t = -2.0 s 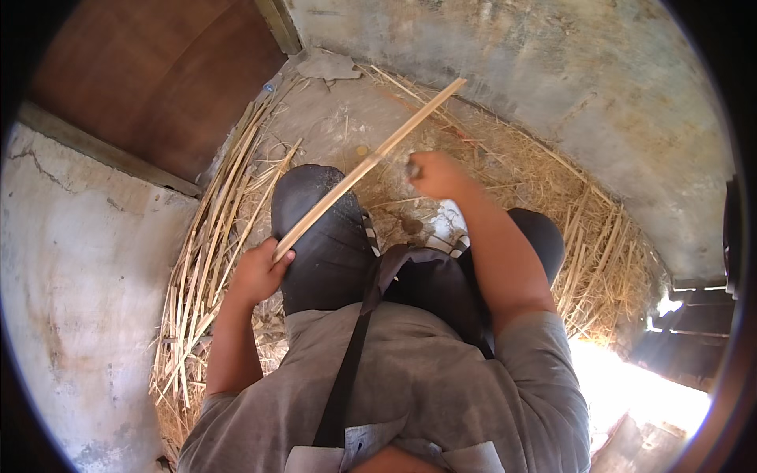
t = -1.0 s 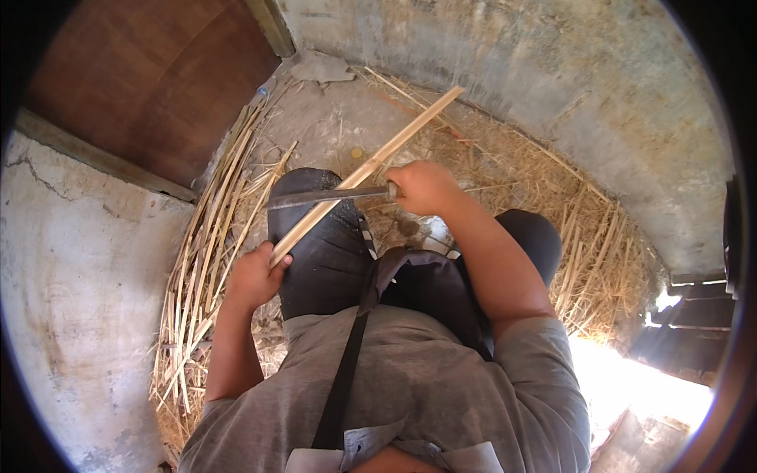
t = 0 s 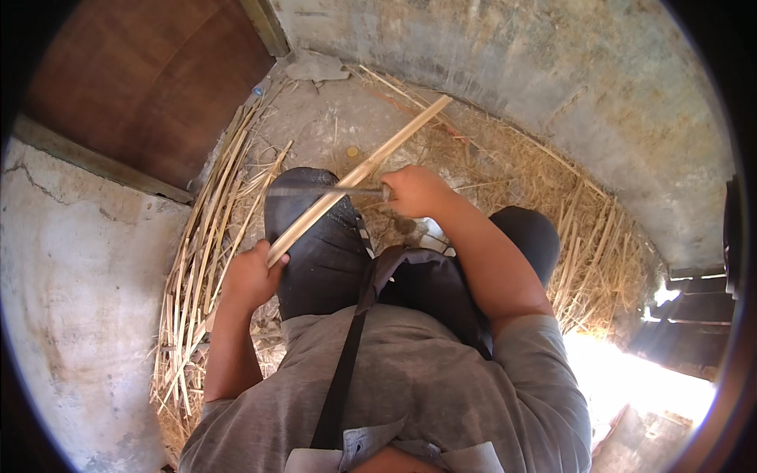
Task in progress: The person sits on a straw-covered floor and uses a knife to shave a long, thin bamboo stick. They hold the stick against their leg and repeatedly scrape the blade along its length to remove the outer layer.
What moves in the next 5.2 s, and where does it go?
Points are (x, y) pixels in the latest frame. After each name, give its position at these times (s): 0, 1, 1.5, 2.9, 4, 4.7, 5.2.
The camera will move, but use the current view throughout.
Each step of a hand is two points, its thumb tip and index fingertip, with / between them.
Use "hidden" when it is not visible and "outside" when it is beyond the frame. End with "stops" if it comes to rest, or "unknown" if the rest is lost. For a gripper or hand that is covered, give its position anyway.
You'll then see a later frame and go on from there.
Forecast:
long thin bamboo stick: (357, 174) (364, 173) (359, 170) (358, 169) (361, 166) (360, 157) (361, 164)
long-bladed knife: (341, 190) (381, 159) (378, 161) (406, 120) (388, 130) (399, 126) (416, 111)
right hand: (397, 200)/(393, 186) (415, 182)/(416, 171) (410, 185)/(410, 174) (428, 162)/(426, 152) (421, 173)/(422, 163) (421, 162)/(426, 154) (429, 156)/(435, 148)

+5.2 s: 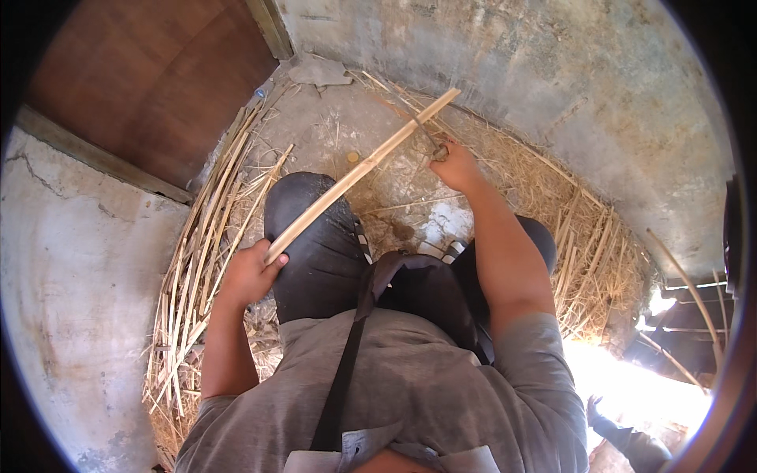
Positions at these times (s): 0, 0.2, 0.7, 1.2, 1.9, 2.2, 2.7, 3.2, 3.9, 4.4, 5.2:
long thin bamboo stick: (360, 170) (356, 171) (357, 171) (360, 173) (340, 175) stops
long-bladed knife: (414, 118) (357, 170) (349, 180) (359, 167) (370, 150) (392, 131) (381, 138) (370, 144) (333, 190) (341, 186) (402, 120)
left hand: (284, 259)/(267, 259) (284, 260)/(266, 262) (286, 259)/(268, 261) (284, 260)/(267, 261) (276, 276)/(256, 279) (280, 271)/(262, 275) (279, 269)/(262, 274) stops
right hand: (426, 163)/(433, 156) (396, 193)/(402, 183) (403, 196)/(407, 181) (412, 189)/(415, 177) (397, 173)/(396, 159) (411, 166)/(412, 156) (409, 166)/(409, 156) (402, 172)/(402, 162) (391, 191)/(390, 178) (392, 193)/(391, 178) (419, 151)/(424, 144)

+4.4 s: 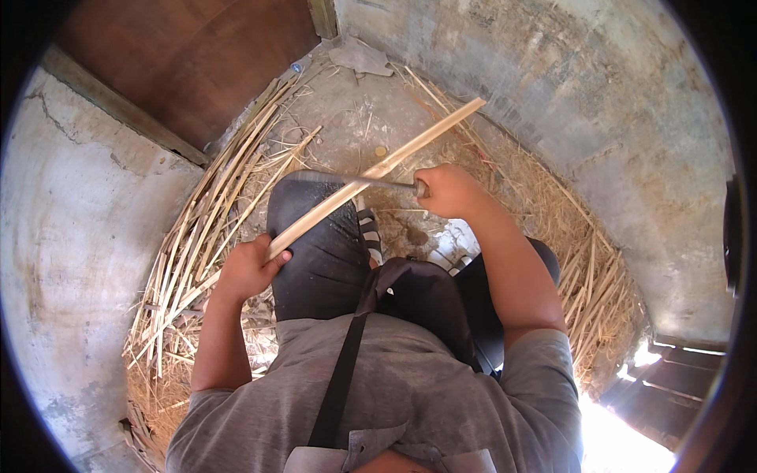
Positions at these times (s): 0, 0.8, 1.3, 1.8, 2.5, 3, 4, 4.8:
long-bladed knife: (370, 181) (445, 128) (434, 142) (402, 157) (445, 126) (408, 158) (358, 195) (460, 125)
right hand: (421, 200)/(423, 184) (456, 163)/(461, 156) (453, 174)/(458, 165) (429, 185)/(435, 170) (448, 167)/(456, 157) (428, 189)/(432, 175) (415, 207)/(414, 188) (459, 165)/(469, 162)

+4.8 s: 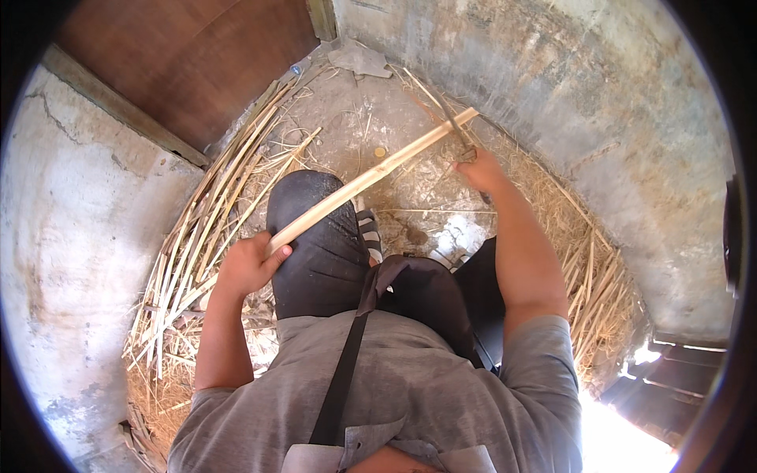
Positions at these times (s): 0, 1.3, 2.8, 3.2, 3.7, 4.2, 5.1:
long-bladed knife: (454, 124) (438, 144) (410, 154) (357, 185) (365, 173) (384, 157) (424, 139)
right hand: (454, 164)/(464, 161) (449, 177)/(455, 161) (423, 188)/(431, 171) (415, 203)/(417, 187) (413, 197)/(414, 180) (419, 189)/(423, 173) (437, 172)/(441, 158)

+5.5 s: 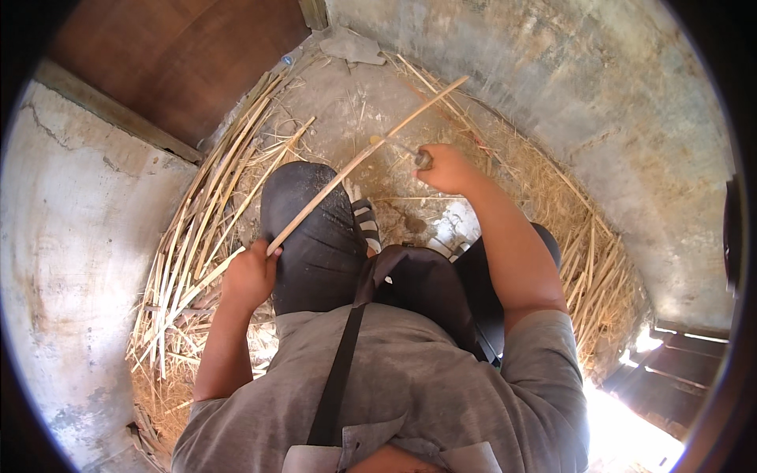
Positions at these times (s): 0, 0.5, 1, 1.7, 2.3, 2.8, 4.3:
long-bladed knife: (390, 141) (397, 133) (426, 120) (375, 141) (385, 125) (383, 142) (395, 132)
right hand: (419, 174)/(421, 164) (423, 169)/(428, 161) (435, 155)/(438, 147) (418, 173)/(419, 158) (422, 164)/(430, 146) (414, 174)/(418, 158) (425, 167)/(426, 151)

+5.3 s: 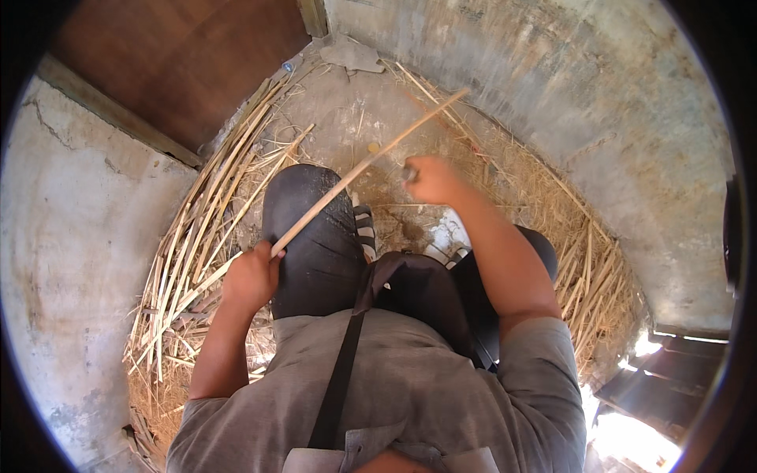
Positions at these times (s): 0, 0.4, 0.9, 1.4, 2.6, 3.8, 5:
long-bladed knife: (383, 161) (388, 162) (352, 168) (376, 170) (367, 146) (345, 153) (386, 151)
left hand: (278, 257)/(264, 260) (278, 254)/(265, 257) (275, 255)/(266, 262) (271, 264)/(261, 277) (266, 264)/(247, 255) (276, 266)/(260, 274) (278, 268)/(259, 273)

